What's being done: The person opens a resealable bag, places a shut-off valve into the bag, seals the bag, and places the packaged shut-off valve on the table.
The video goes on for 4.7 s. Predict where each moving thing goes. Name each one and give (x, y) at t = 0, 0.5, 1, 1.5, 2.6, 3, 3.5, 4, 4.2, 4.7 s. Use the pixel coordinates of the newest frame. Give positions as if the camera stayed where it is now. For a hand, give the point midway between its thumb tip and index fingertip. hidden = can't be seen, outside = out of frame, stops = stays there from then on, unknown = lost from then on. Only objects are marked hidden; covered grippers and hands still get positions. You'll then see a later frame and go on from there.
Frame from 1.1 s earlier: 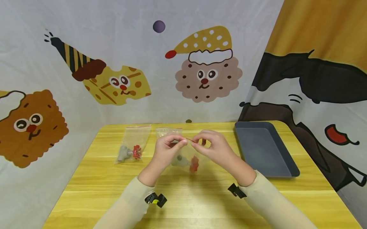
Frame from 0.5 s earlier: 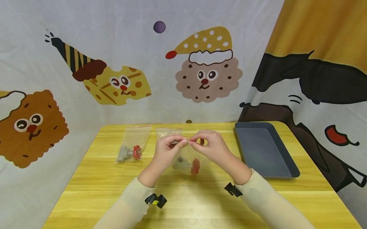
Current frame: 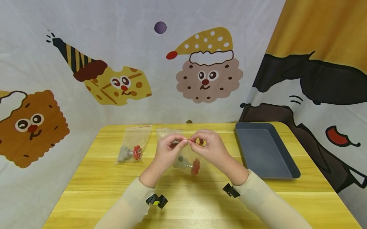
left hand: (188, 142) (188, 142) (188, 142) (186, 141) (183, 139) stops
right hand: (190, 143) (189, 143) (192, 144) (196, 145) (204, 148) (209, 148) (214, 148) (220, 150) stops

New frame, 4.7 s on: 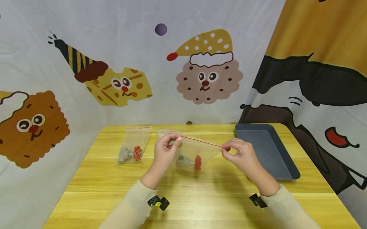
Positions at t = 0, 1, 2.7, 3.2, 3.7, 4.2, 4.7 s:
clear zip bag with grey red-handled valve: (194, 156) (196, 156) (215, 149) (210, 144) (209, 147) (209, 143) hidden
left hand: (183, 139) (189, 140) (210, 132) (200, 126) (208, 151) (206, 147) unknown
right hand: (223, 151) (230, 149) (299, 166) unknown

